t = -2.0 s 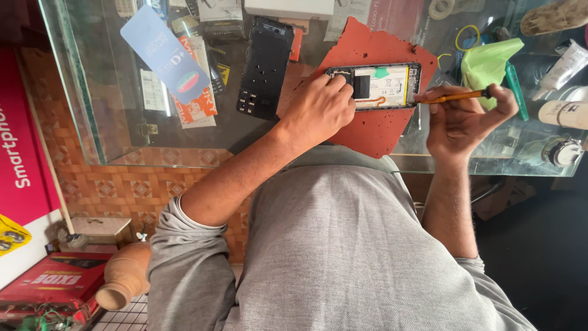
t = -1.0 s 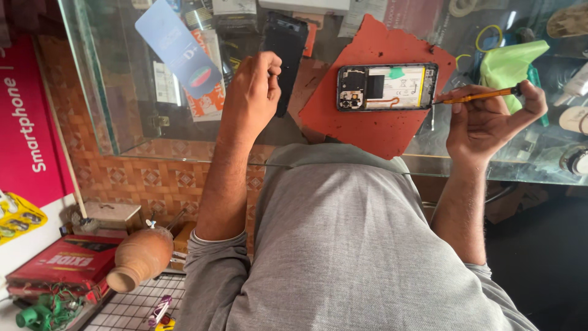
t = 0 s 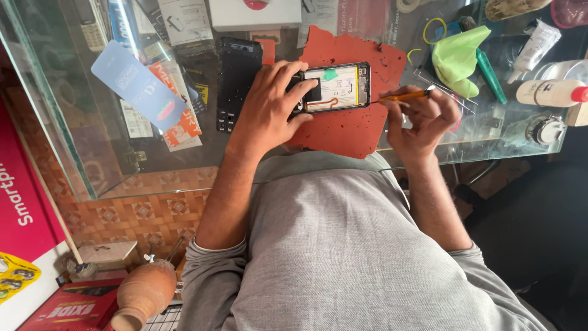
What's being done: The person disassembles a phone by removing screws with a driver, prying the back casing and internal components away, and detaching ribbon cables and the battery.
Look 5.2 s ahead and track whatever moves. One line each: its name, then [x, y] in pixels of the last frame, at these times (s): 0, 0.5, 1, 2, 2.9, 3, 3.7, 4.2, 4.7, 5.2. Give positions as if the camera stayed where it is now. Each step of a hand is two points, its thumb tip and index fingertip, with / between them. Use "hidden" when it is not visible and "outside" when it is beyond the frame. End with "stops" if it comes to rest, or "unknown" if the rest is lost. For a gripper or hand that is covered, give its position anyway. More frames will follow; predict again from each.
orange precision screwdriver: [404, 96] [381, 107] [377, 103] [379, 106] [403, 93] [405, 94] [377, 104] [383, 107] [386, 100] [384, 100]
left hand: [312, 122]/[313, 81] [330, 118]/[320, 68] [291, 120]/[260, 62] [294, 122]/[270, 65] [358, 104]/[354, 100] [355, 102]/[351, 99] [243, 102]/[236, 91] [244, 107]/[245, 93] [318, 121]/[301, 68] [317, 119]/[299, 68]
right hand: [392, 103]/[433, 91] [373, 106]/[398, 104] [368, 105]/[386, 100] [371, 105]/[388, 97] [389, 100]/[425, 82] [392, 100]/[428, 84] [371, 111]/[394, 105] [369, 111]/[394, 103] [372, 105]/[402, 94] [380, 100]/[399, 94]

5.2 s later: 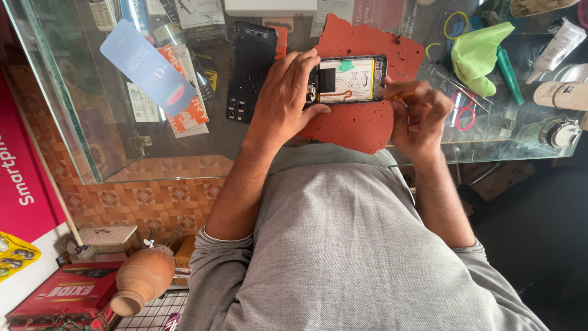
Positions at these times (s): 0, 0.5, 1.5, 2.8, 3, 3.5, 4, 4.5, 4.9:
orange precision screwdriver: [402, 96] [404, 95] [442, 87] [451, 81] [426, 75] [406, 85] [401, 77] [396, 76] [403, 75]
left hand: [330, 112]/[316, 58] [331, 112]/[319, 58] [371, 92]/[367, 92] [344, 51]/[335, 55] [378, 102]/[363, 70] [366, 109]/[364, 80] stops
right hand: [397, 96]/[419, 90] [390, 101]/[420, 89] [424, 89]/[476, 75] [432, 86]/[493, 70] [413, 81]/[462, 69] [391, 86]/[421, 79] [382, 83]/[415, 69] [385, 85]/[412, 71] [387, 81]/[419, 64]

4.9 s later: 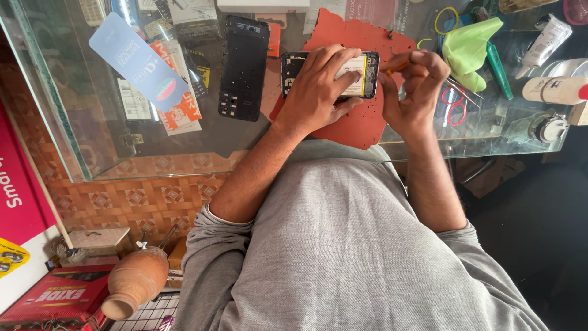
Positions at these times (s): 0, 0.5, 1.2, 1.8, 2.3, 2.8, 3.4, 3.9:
orange precision screwdriver: [397, 68] [395, 69] [432, 67] [411, 63] [402, 69] [389, 72] [390, 69] [391, 68]
left hand: [361, 103]/[356, 75] [359, 102]/[356, 75] [365, 76]/[362, 70] [286, 67]/[280, 59] [240, 77]/[233, 71] [234, 79]/[230, 73] [337, 103]/[329, 80] [361, 104]/[361, 75]
right hand: [381, 75]/[413, 56] [380, 80]/[411, 58] [416, 74]/[466, 51] [396, 73]/[437, 55] [390, 76]/[423, 61] [379, 75]/[400, 69] [378, 82]/[406, 67] [380, 73]/[403, 58]

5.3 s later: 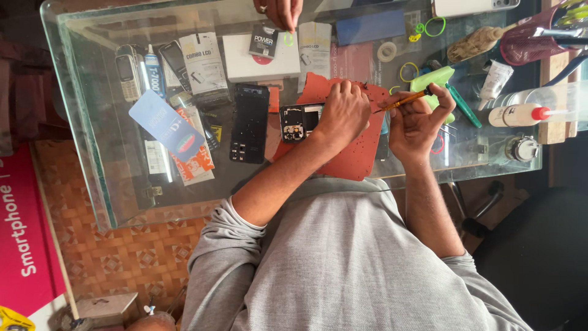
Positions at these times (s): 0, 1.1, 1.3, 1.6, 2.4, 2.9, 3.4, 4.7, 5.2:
orange precision screwdriver: [406, 99] [388, 93] [383, 92] [378, 95] [380, 95] [372, 94] [374, 91] [375, 81] [374, 88]
left hand: [355, 109]/[351, 102] [256, 121]/[252, 117] [250, 121]/[246, 118] [249, 124]/[245, 121] [333, 140]/[318, 112] [346, 143]/[340, 116] [348, 143]/[341, 117] [346, 139]/[340, 111] [350, 138]/[343, 109]
right hand: [392, 106]/[429, 87] [380, 99]/[402, 83] [376, 99]/[398, 82] [372, 101]/[392, 87] [372, 100]/[394, 83] [364, 104]/[378, 90] [364, 98]/[381, 83] [371, 90]/[391, 64] [364, 98]/[385, 73]

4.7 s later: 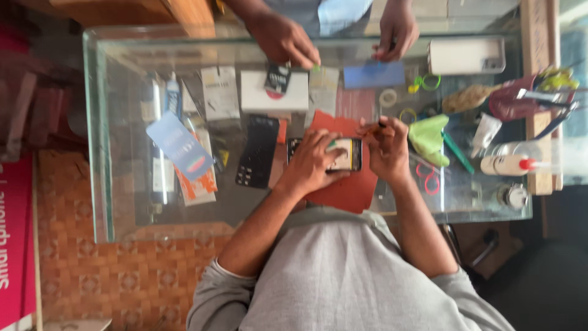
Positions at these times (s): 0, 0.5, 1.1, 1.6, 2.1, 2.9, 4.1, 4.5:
orange precision screwdriver: [372, 131] [370, 134] [395, 143] [419, 149] [418, 144] [393, 152] [366, 143] [366, 141]
left hand: [346, 178]/[342, 153] [350, 177]/[344, 152] [362, 148]/[359, 147] [348, 152]/[347, 146] [275, 159]/[275, 147] [334, 225]/[305, 217] [349, 179]/[342, 156] [347, 179]/[342, 157]
right hand: [369, 139]/[385, 118] [363, 144]/[380, 123] [386, 148]/[415, 132] [409, 155]/[447, 142] [405, 155]/[449, 141] [385, 163]/[418, 152] [363, 156]/[371, 146] [364, 154]/[379, 141]

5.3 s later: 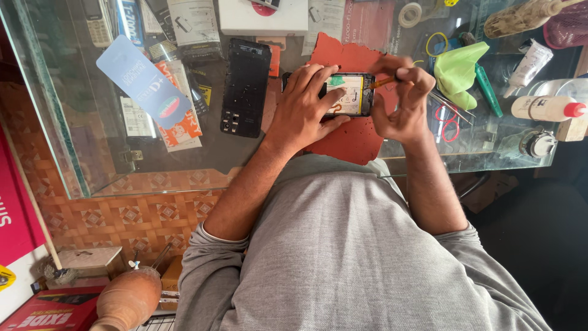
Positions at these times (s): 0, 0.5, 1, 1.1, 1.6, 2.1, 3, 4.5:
orange precision screwdriver: [385, 81] [385, 83] [393, 73] [387, 77] [475, 51] [462, 63] [464, 81] [464, 81]
opened smartphone with exposed battery: [328, 95] [328, 95] [328, 95] [328, 95] [328, 95] [328, 95] [327, 99] [312, 58]
left hand: [348, 120]/[340, 92] [364, 120]/[358, 99] [364, 109]/[360, 96] [362, 99]/[356, 92] [357, 89]/[353, 90] [251, 90]/[243, 86] [336, 76]/[348, 56] [337, 62]/[314, 43]
right hand: [377, 89]/[400, 75] [378, 84]/[402, 69] [373, 84]/[404, 65] [379, 86]/[406, 64] [460, 71]/[496, 37] [443, 86]/[443, 47] [335, 87]/[339, 68] [351, 111]/[342, 101]

